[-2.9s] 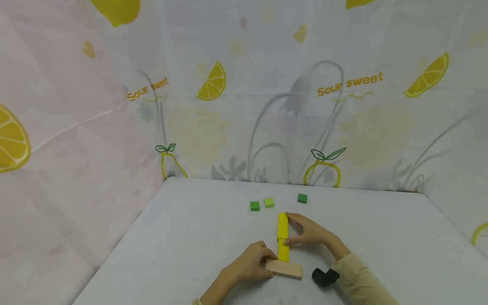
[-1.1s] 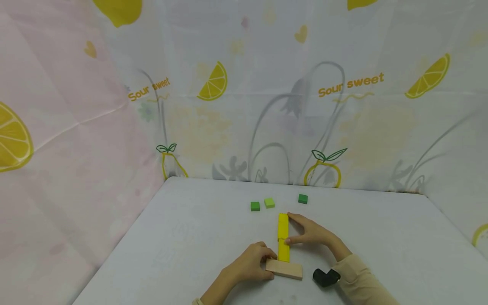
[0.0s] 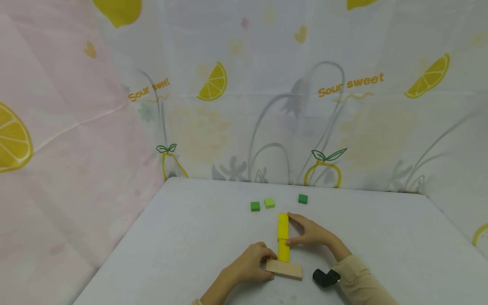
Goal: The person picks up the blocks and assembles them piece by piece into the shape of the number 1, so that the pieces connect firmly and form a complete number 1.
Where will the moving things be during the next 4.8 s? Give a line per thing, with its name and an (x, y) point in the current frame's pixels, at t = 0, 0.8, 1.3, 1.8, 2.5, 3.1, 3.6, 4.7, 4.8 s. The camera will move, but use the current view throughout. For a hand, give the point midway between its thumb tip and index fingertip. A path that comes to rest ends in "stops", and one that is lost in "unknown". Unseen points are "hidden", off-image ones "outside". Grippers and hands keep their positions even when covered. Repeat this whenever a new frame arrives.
right hand: (283, 229) (285, 224) (288, 221) (290, 220) (299, 213) (306, 206) (306, 204) (301, 201) (301, 201)

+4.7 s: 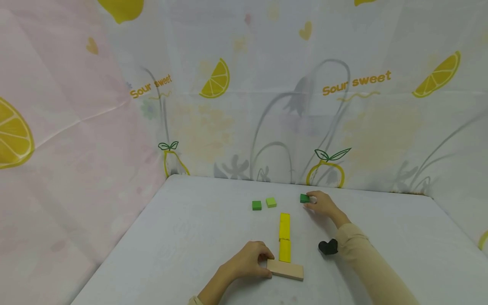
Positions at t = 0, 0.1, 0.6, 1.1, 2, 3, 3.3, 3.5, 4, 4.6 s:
small dark green block: (305, 198) (304, 199) (303, 199) (298, 202) (289, 206) stops
right hand: (303, 201) (303, 201) (301, 201) (296, 203) (289, 207) stops

